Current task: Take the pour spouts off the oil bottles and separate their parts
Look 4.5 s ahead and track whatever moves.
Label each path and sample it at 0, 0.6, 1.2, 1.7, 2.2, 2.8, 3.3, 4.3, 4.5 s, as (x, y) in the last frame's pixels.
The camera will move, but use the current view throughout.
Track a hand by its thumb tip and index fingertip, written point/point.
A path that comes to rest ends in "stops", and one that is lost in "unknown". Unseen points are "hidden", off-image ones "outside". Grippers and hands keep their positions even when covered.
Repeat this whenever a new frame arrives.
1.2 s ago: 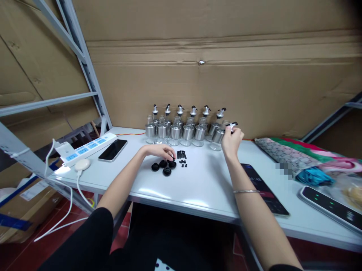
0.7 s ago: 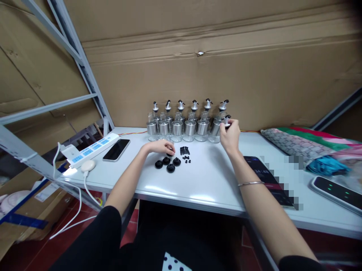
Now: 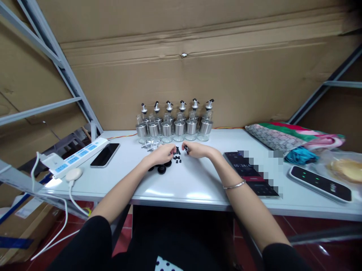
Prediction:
steel pour spout body: (186, 148) (182, 143) (173, 147) (173, 147) (173, 149) (174, 149) (174, 148) (167, 143) (167, 144)
black spout lever: (187, 151) (183, 140) (176, 143) (175, 143) (176, 143) (182, 140) (187, 136) (186, 150) (184, 150)
left hand: (171, 155)/(176, 155) (181, 156)/(175, 151) (175, 150)/(170, 151) (174, 150)/(169, 151) (175, 150)/(171, 151) (177, 150)/(171, 151) (177, 148)/(171, 151) (172, 143)/(164, 148) (173, 145)/(166, 149)
right hand: (190, 153)/(183, 151) (178, 146)/(181, 144) (170, 145)/(177, 146) (171, 145)/(177, 145) (173, 144)/(178, 147) (173, 144)/(178, 147) (194, 127)/(183, 137) (184, 146)/(184, 152) (184, 144)/(183, 149)

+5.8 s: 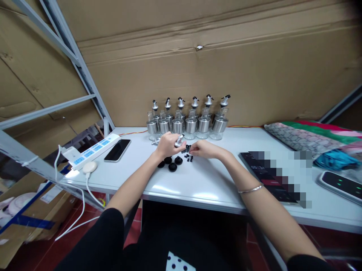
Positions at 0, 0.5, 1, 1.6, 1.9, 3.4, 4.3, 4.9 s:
right hand: (192, 153)/(191, 157) (189, 155)/(185, 157) (195, 152)/(193, 153) (187, 150)/(189, 152) (188, 155)/(190, 157) (187, 160)/(188, 161) (191, 158)/(192, 159) (193, 162)/(190, 157)

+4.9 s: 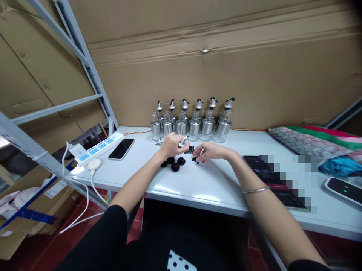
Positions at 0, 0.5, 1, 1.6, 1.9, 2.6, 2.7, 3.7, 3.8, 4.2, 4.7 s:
left hand: (189, 143)/(180, 146) (189, 143)/(181, 147) (193, 144)/(192, 134) (193, 144)/(193, 135) (194, 145)/(189, 138) (192, 145)/(189, 137) (191, 144)/(188, 137) (189, 142)/(186, 134) stops
right hand: (196, 163)/(193, 158) (201, 163)/(193, 158) (191, 139)/(187, 138) (194, 139)/(193, 135) (191, 137)/(193, 140) (188, 131)/(192, 144) (188, 131)/(191, 142) (186, 136)/(189, 136) (186, 137)/(188, 136) (187, 141)/(184, 139) (188, 136)/(190, 133)

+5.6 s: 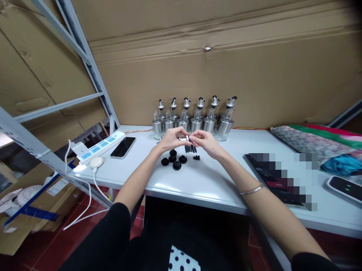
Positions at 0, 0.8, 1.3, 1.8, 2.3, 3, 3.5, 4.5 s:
steel pour spout body: (184, 139) (181, 133) (183, 134) (184, 136) (182, 135) (180, 135) (174, 129) (172, 140)
black round spout stopper: (189, 139) (188, 134) (189, 134) (190, 136) (188, 135) (188, 136) (191, 135) (182, 148)
left hand: (193, 145)/(188, 137) (186, 140)/(186, 131) (189, 140)/(188, 132) (190, 143)/(189, 133) (188, 142)/(186, 132) (186, 140)/(185, 133) (177, 132)/(176, 127) (177, 143)/(177, 138)
right hand: (188, 136)/(192, 139) (188, 136)/(188, 135) (192, 134)/(192, 133) (189, 137)/(190, 135) (189, 137)/(188, 134) (190, 139)/(187, 138) (194, 137)/(189, 136) (185, 149)/(179, 149)

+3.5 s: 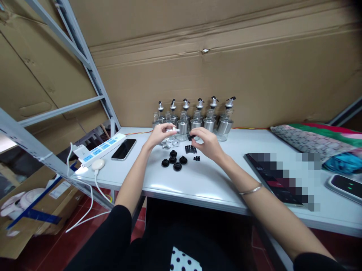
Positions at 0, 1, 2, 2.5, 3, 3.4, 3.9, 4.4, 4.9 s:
steel pour spout body: (173, 131) (172, 141) (172, 142) (175, 143) (175, 143) (175, 143) (175, 143) (175, 143) hidden
black round spout stopper: (191, 136) (183, 149) (178, 155) stops
glass oil bottle with steel sleeve: (225, 117) (225, 117) (225, 117) (225, 117) (225, 117) (225, 117) (225, 117) (210, 124) (185, 136)
steel pour spout with black lever and stopper: (230, 102) (230, 102) (230, 102) (230, 102) (230, 102) (230, 102) (230, 102) (214, 107) (187, 116)
left hand: (176, 133)/(176, 129) (177, 144)/(177, 139) (176, 143)/(177, 139) (165, 131)/(165, 127) (167, 133)/(161, 123) (168, 135)/(164, 126) (170, 133)/(167, 126) (166, 127)/(164, 121) (199, 149)/(191, 131)
right hand: (194, 138)/(188, 137) (185, 150)/(179, 150) (173, 166)/(175, 158) (210, 119)/(217, 112) (216, 125)/(228, 118) (208, 124)/(234, 114) (245, 98)/(226, 107) unknown

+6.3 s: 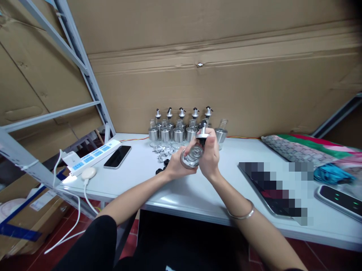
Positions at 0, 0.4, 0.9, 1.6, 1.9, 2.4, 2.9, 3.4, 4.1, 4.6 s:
glass oil bottle with steel sleeve: (221, 135) (221, 135) (221, 135) (227, 132) (225, 129) stops
glass oil bottle with steel sleeve: (191, 155) (186, 150) (195, 144) (220, 141) (219, 138) stops
steel pour spout with black lever and stopper: (203, 133) (201, 143) (211, 131) (232, 133) (231, 135) (228, 135) (233, 136) (199, 139) (179, 150) (180, 150)
left hand: (199, 169)/(191, 153) (197, 162)/(188, 148) (182, 144)/(178, 131) (152, 135)/(148, 131) (151, 134)/(148, 131) (154, 135)/(148, 131) (159, 140)/(148, 132) (179, 148)/(173, 129) (183, 150)/(177, 153) (183, 150)/(178, 152)
right hand: (206, 136)/(197, 137) (190, 141)/(201, 136) (199, 130)/(200, 131) (224, 132)/(228, 129) (226, 133)/(225, 132) (226, 135)/(224, 131) (230, 134)/(228, 133) (193, 137)/(195, 139) (178, 146)/(185, 153) (180, 146)/(185, 152)

